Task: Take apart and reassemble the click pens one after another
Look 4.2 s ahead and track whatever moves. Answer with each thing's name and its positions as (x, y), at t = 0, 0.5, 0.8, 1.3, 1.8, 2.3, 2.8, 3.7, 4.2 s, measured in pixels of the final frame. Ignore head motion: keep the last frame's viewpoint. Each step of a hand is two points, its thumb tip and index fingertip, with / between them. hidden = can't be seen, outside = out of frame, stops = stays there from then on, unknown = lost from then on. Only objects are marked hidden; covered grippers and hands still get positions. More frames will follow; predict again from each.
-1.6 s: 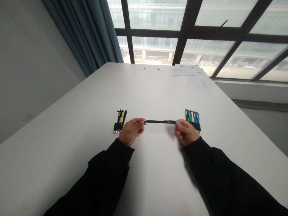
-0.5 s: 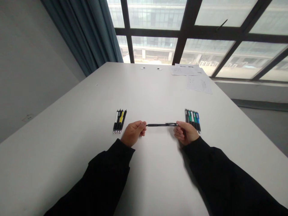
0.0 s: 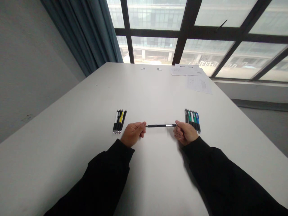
black click pen (barrel): (161, 125) (160, 126) (160, 126) (156, 126) (147, 141) (148, 149) (154, 130) (145, 133) (145, 133)
silver pen tip cone: hidden hidden hidden (143, 121) (150, 123) (163, 139) (163, 137) (162, 134) (162, 134)
left hand: (146, 122)/(144, 134) (145, 121)/(143, 135) (146, 120)/(143, 134) (141, 118)/(145, 120) (152, 126)/(154, 133) (165, 141)/(161, 147) (159, 133)/(161, 127) (162, 136)/(157, 135) (161, 135)/(157, 134)
right hand: (176, 121)/(180, 132) (175, 120)/(179, 135) (175, 121)/(178, 135) (167, 133)/(172, 135) (168, 149)/(164, 142) (163, 136)/(166, 145) (169, 126)/(167, 133) (163, 134)/(162, 137) (163, 134)/(164, 137)

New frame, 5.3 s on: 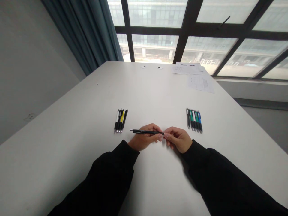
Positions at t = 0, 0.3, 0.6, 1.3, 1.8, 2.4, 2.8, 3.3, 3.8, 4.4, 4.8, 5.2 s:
black click pen (barrel): (147, 132) (147, 133) (145, 131) (141, 129) (146, 132) (145, 131) (140, 126) (140, 126) (141, 126) (142, 126) (149, 132) (152, 126)
silver pen tip cone: (163, 134) (164, 135) (164, 136) (168, 140) stops
small pen spring: hidden hidden hidden (159, 133) (162, 135) (164, 137) (168, 138) (172, 140) stops
thin ink refill: hidden hidden hidden hidden hidden (164, 137) (161, 131) (161, 131) (161, 131) (163, 134) (165, 144) (166, 148)
left hand: (163, 136)/(161, 133) (164, 137)/(161, 135) (162, 137)/(158, 134) (159, 134)/(156, 133) (162, 140)/(157, 137) (163, 138)/(160, 135) (158, 131)/(154, 129) (157, 129)/(154, 129) (158, 129)/(155, 129) (159, 131)/(156, 130) (165, 143)/(162, 140) (164, 139)/(161, 137)
right hand: (164, 134)/(164, 136) (163, 137)/(165, 135) (163, 137)/(164, 135) (171, 143)/(167, 143) (166, 143)/(166, 138) (169, 140)/(166, 140) (174, 139)/(169, 134) (173, 144)/(169, 136) (169, 145)/(170, 139) (171, 142)/(173, 139) (167, 145)/(172, 148) (173, 159)/(173, 160)

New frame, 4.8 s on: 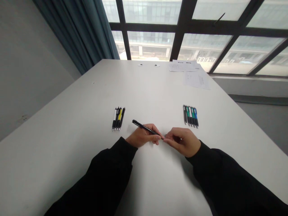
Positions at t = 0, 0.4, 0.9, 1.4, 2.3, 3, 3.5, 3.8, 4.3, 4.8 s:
black click pen (barrel): (146, 128) (149, 123) (153, 129) (158, 138) stops
thin ink refill: (162, 139) (163, 144) (177, 139) (178, 140) stops
left hand: (162, 138)/(159, 136) (161, 135)/(158, 133) (165, 139)/(154, 143) (165, 150)/(152, 154) (154, 127)/(148, 132) (156, 131)/(157, 131) (155, 136)/(161, 140) stops
right hand: (164, 141)/(169, 143) (170, 154)/(171, 154) (183, 146)/(186, 149) (177, 144)/(188, 148) (183, 132)/(195, 137) (183, 132)/(194, 136) (180, 139)/(183, 138) (180, 139)/(184, 137) (180, 138)/(183, 137) (181, 143)/(178, 141)

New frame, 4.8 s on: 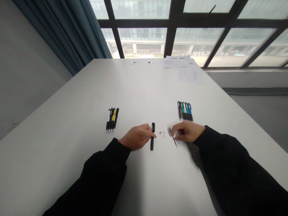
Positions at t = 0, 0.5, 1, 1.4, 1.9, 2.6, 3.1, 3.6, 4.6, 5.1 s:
black click pen (barrel): (153, 136) (152, 137) (148, 126) (157, 150) (156, 148) (156, 146) (156, 143) (156, 142) (155, 152) (155, 152)
small pen spring: (164, 134) (164, 134) (164, 134) (164, 134) (164, 134) hidden hidden hidden (165, 128) (165, 129)
thin ink refill: (173, 137) (176, 143) (199, 147) (177, 127) (171, 132) (166, 132) (165, 129) (162, 127) hidden hidden
left hand: (150, 137)/(156, 138) (149, 136)/(154, 138) (150, 129)/(151, 127) (156, 154)/(158, 149) (156, 152)/(157, 147) (158, 150)/(156, 145) (157, 147)/(156, 141) (156, 145)/(157, 141) (156, 152)/(164, 138) (156, 152)/(164, 138)
right hand: (176, 139)/(173, 137) (181, 143)/(178, 145) (195, 152)/(197, 146) (180, 123)/(181, 125) (172, 131)/(174, 132) (168, 132)/(168, 135) (166, 136)/(164, 127) (165, 138)/(164, 130) (167, 126)/(167, 126) (168, 129)/(168, 128)

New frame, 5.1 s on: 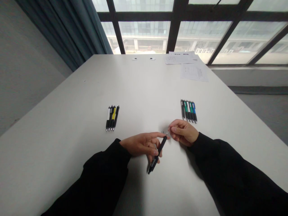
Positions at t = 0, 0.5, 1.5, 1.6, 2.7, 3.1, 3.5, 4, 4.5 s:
black click pen (barrel): (158, 154) (157, 154) (158, 153) (158, 153) (157, 154) (155, 156) (154, 154) (154, 151) (153, 148)
silver pen tip cone: (163, 131) (163, 131) (169, 130) (169, 130) (168, 135) (168, 140) (168, 139) (169, 137) hidden
left hand: (158, 155)/(167, 139) (158, 155)/(167, 139) (159, 154)/(165, 148) (160, 153)/(165, 148) (160, 154)/(163, 150) (160, 154)/(162, 152) (160, 153)/(161, 150) (161, 150)/(161, 148) (161, 147)/(160, 145)
right hand: (172, 130)/(171, 128) (170, 134)/(169, 132) (169, 132)/(166, 123) (170, 132)/(166, 123) (168, 137)/(166, 133) (165, 139)/(171, 142) (165, 137)/(172, 142) (168, 138)/(170, 139) (168, 134)/(176, 145)

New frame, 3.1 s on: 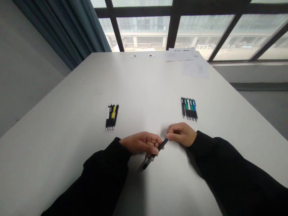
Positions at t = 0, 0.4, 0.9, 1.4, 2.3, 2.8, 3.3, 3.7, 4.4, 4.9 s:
black click pen (barrel): (155, 154) (154, 152) (153, 150) (152, 146) (147, 129) (151, 137) (151, 133) (154, 127) (180, 108) (181, 107)
silver pen tip cone: (168, 139) (168, 137) (169, 135) hidden hidden (152, 158) (152, 154) hidden hidden hidden
left hand: (160, 153)/(162, 150) (160, 151)/(161, 148) (161, 148)/(161, 146) (160, 145)/(160, 143) (148, 131)/(151, 127) (153, 132)/(155, 114) (154, 130)/(154, 111) (156, 126)/(151, 110) (155, 123)/(153, 119) (156, 124)/(153, 123)
right hand: (165, 138)/(171, 140) (165, 135)/(172, 140) (168, 136)/(170, 137) (168, 132)/(176, 143) (162, 134)/(162, 154) (154, 148)/(149, 150) (153, 147)/(150, 149) (156, 145)/(160, 149) (179, 118)/(182, 122) (180, 116)/(183, 120)

